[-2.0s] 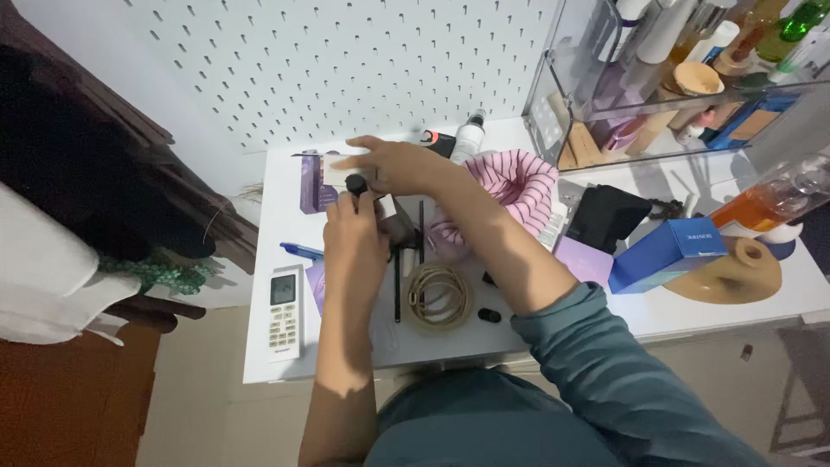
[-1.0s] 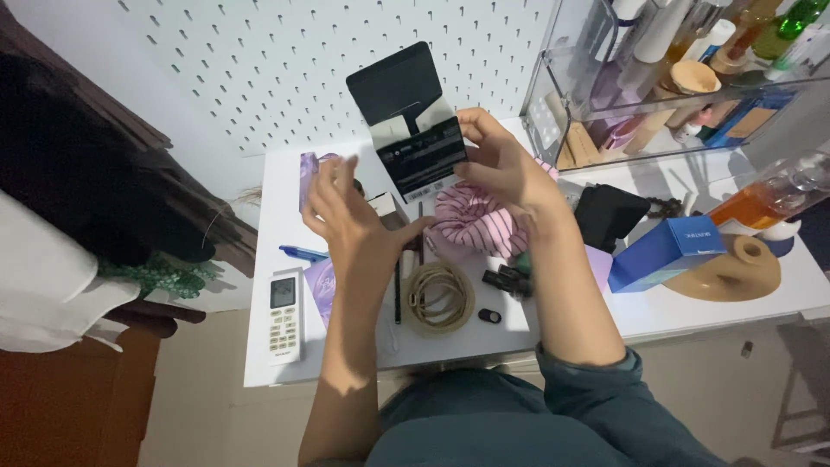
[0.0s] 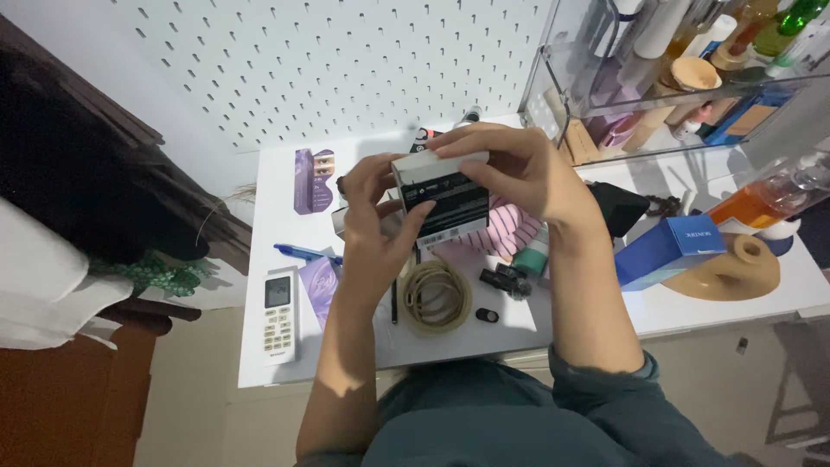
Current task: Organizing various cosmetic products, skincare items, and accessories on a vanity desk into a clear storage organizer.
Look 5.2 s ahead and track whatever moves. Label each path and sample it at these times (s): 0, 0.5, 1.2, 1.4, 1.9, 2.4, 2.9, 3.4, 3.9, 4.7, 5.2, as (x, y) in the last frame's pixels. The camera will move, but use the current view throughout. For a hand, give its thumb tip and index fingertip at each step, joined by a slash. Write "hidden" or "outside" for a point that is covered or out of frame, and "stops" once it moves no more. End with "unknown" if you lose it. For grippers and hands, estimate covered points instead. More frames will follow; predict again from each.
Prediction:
black and cream flip-lid box: (444, 197) (435, 197) (425, 205) (439, 165) (430, 134) (397, 204) (334, 179) (266, 183) (293, 183) (326, 184) (328, 193)
small white and grey box: (342, 222) (342, 222) (342, 222) (342, 222) (376, 227) (414, 256) (370, 220) (303, 216) (318, 219) (332, 212) (338, 222)
black box with holographic sticker: (427, 139) (427, 139) (427, 139) (427, 139) (427, 139) (427, 139) (416, 156) (385, 99) (301, 120) (318, 145) (323, 166)
left hand: (431, 203)/(388, 155) (411, 193)/(396, 142) (388, 181)/(396, 167) (392, 193)/(331, 138) (375, 247)/(349, 208) (404, 276)/(393, 235) (353, 251)/(327, 209) (298, 235)/(267, 208) (306, 236)/(288, 204) (320, 229)/(306, 198) (323, 247)/(300, 161)
right hand: (462, 174)/(444, 158) (452, 157)/(433, 150) (435, 194)/(417, 170) (450, 171)/(439, 125) (436, 147)/(435, 101) (416, 201)/(394, 166) (420, 184)/(416, 133) (389, 108)/(386, 75) (299, 128)/(283, 92) (318, 152)/(297, 132) (315, 176)/(319, 148)

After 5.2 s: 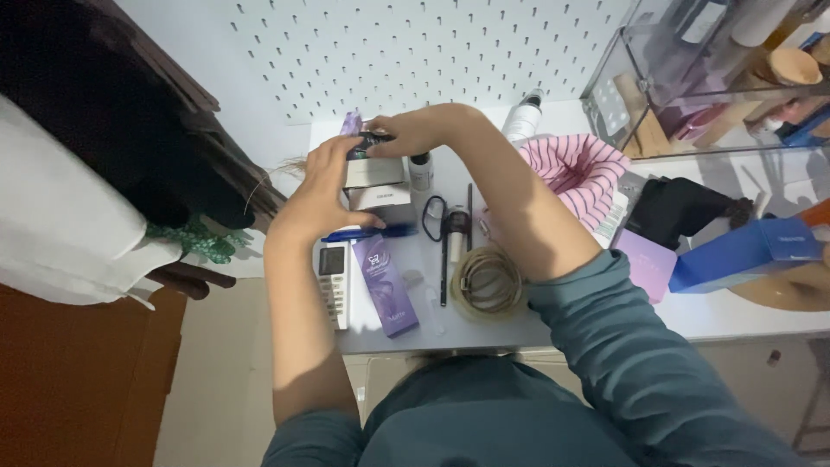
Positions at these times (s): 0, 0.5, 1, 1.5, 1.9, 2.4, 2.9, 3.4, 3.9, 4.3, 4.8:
white spray bottle with black nozzle: (523, 119) (549, 100) (586, 72) (622, 237) (651, 160) (593, 163) (576, 171) (576, 177) (658, 81) (566, 76) (582, 62)
pink striped fabric basket: (568, 179) (568, 179) (568, 179) (577, 188) (590, 122) (594, 112) (579, 113) (586, 115) (595, 131) (580, 119) (574, 117)
left hand: (375, 231)/(360, 139) (401, 228)/(365, 122) (521, 193)/(502, 149) (541, 165)/(541, 162) (526, 76)/(526, 78) (528, 114)/(522, 104) (552, 107)/(546, 98) (561, 145)/(556, 145) (567, 155)/(574, 151) (565, 172)/(557, 170) (566, 154)/(551, 156)
right hand: (371, 155)/(374, 125) (495, 136)/(522, 131) (581, 60)/(620, 4) (599, 244)/(586, 203) (618, 188)/(638, 138) (588, 188)/(591, 132) (577, 195)/(575, 155) (566, 204)/(584, 174) (641, 67)/(674, 42) (553, 75)/(583, 68) (565, 71)/(612, 44)

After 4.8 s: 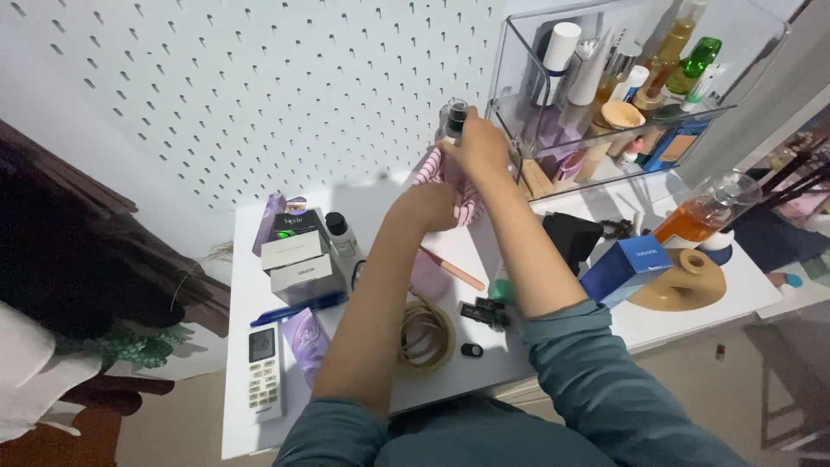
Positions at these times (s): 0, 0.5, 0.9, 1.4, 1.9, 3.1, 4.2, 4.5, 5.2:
white spray bottle with black nozzle: (454, 135) (461, 125) (460, 127) (466, 134) (484, 139) stops
pink striped fabric basket: (447, 185) (449, 170) (459, 175) (463, 179) (464, 183) (479, 174) (479, 174) (479, 174) (460, 196)
clear bottle of orange body mist: (703, 211) (703, 211) (703, 211) (703, 211) (703, 211) (681, 226) (687, 193) (727, 180) (470, 131)
left hand: (458, 213)/(448, 216) (470, 198)/(468, 194) (476, 224)/(477, 199) (443, 183)/(445, 187) (442, 193)/(437, 183) (628, 203)/(619, 178) (673, 213)/(683, 198) (670, 233)/(699, 151) (433, 161)/(419, 163)
right hand: (438, 146)/(470, 120) (453, 134)/(480, 110) (451, 135)/(475, 108) (464, 146)/(485, 126) (481, 203)/(455, 176) (711, 209)/(754, 179) (729, 204)/(782, 160) (761, 187)/outside (462, 131)/(488, 68)

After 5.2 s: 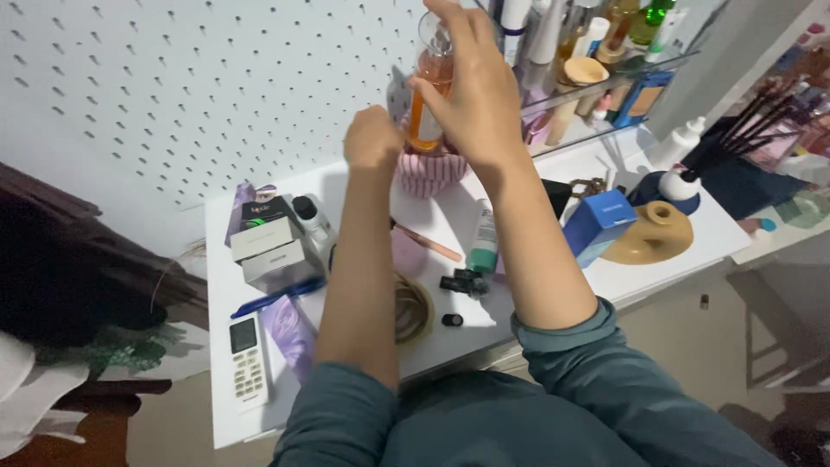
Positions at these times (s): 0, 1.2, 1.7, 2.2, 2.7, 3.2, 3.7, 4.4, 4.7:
pink striped fabric basket: (429, 161) (418, 159) (423, 156) (425, 146) (429, 143) (437, 147) (477, 146) stops
clear bottle of orange body mist: (429, 88) (392, 101) (397, 100) (398, 94) (404, 92) (412, 103) stops
tall blue carton: (597, 226) (597, 226) (597, 226) (597, 226) (597, 226) (597, 226) (597, 226) (626, 215) (645, 209)
left hand: (398, 127)/(385, 131) (387, 140)/(384, 141) (393, 150)/(394, 159) (399, 150)/(398, 157) (402, 140)/(398, 140) (417, 149)/(412, 154) (555, 203)/(549, 158) (630, 222)/(640, 198) (644, 228)/(656, 184)
right hand: (415, 82)/(431, 9) (401, 107)/(391, 41) (401, 105)/(399, 45) (407, 109)/(407, 47) (412, 118)/(421, 77) (434, 143)/(447, 95) (633, 207)/(688, 171) (638, 219)/(664, 187) (650, 214)/(690, 166)

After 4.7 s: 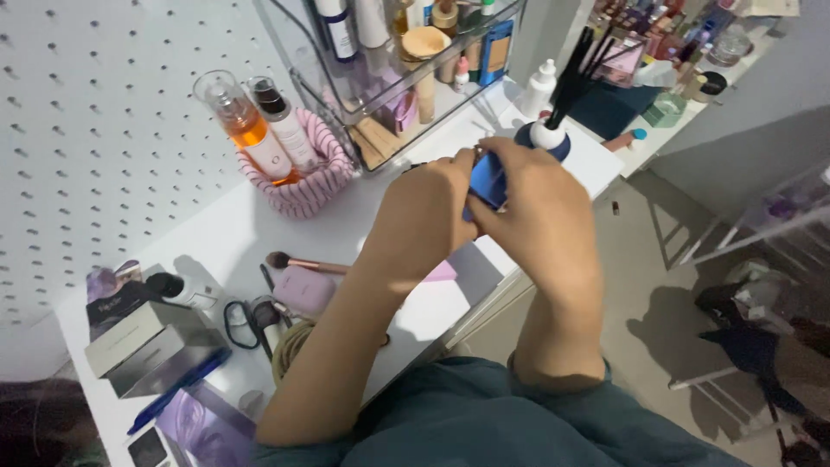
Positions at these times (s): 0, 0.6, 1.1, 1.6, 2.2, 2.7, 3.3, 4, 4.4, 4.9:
pink striped fabric basket: (297, 166) (297, 166) (290, 200) (288, 198) (291, 202) (293, 203) (285, 196) (280, 211) (276, 212) (262, 217)
tall blue carton: (486, 182) (276, 128) (259, 145) (280, 150) (287, 159) (280, 166) (267, 155) (271, 169) (269, 161) (272, 156)
left hand: (475, 212)/(467, 167) (317, 167)/(229, 121) (250, 211)/(254, 204) (248, 212)/(254, 211) (280, 208)/(283, 214) (297, 202)/(289, 205) (317, 203)/(302, 197) (250, 224)/(254, 223) (275, 218)/(262, 218) (283, 223)/(270, 211)
right hand: (468, 201)/(484, 145) (226, 140)/(242, 84) (236, 148)/(234, 101) (274, 164)/(245, 122) (291, 168)/(260, 129) (291, 174)/(253, 125) (278, 175)/(269, 127) (277, 178)/(252, 151) (294, 194)/(259, 149) (329, 160)/(299, 115)

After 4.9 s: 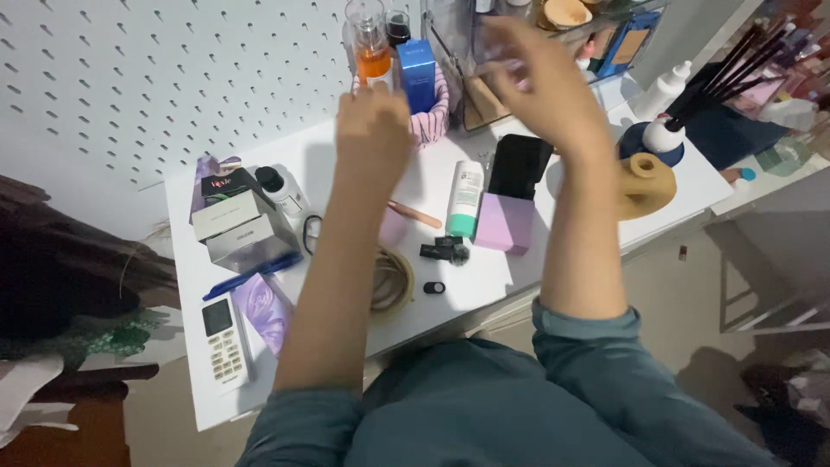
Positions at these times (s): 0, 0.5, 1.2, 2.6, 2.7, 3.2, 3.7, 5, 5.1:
black pouch: (519, 166) (522, 164) (540, 150) (322, 142) (317, 143) (333, 137) (333, 139) (361, 127) (361, 127)
left hand: (405, 136)/(398, 121) (533, 242)/(497, 183) (541, 240)/(496, 180) (308, 142)/(281, 125) (301, 143)/(274, 125) (295, 149)/(271, 137) (301, 149)/(277, 142) (644, 187)/(650, 153) (650, 181)/(642, 158)
right hand: (490, 78)/(481, 25) (535, 161)/(533, 139) (558, 136)/(557, 116) (331, 101)/(317, 90) (325, 105)/(312, 95) (337, 98)/(323, 96) (328, 107)/(320, 98) (669, 179)/(689, 152) (666, 189)/(683, 153)

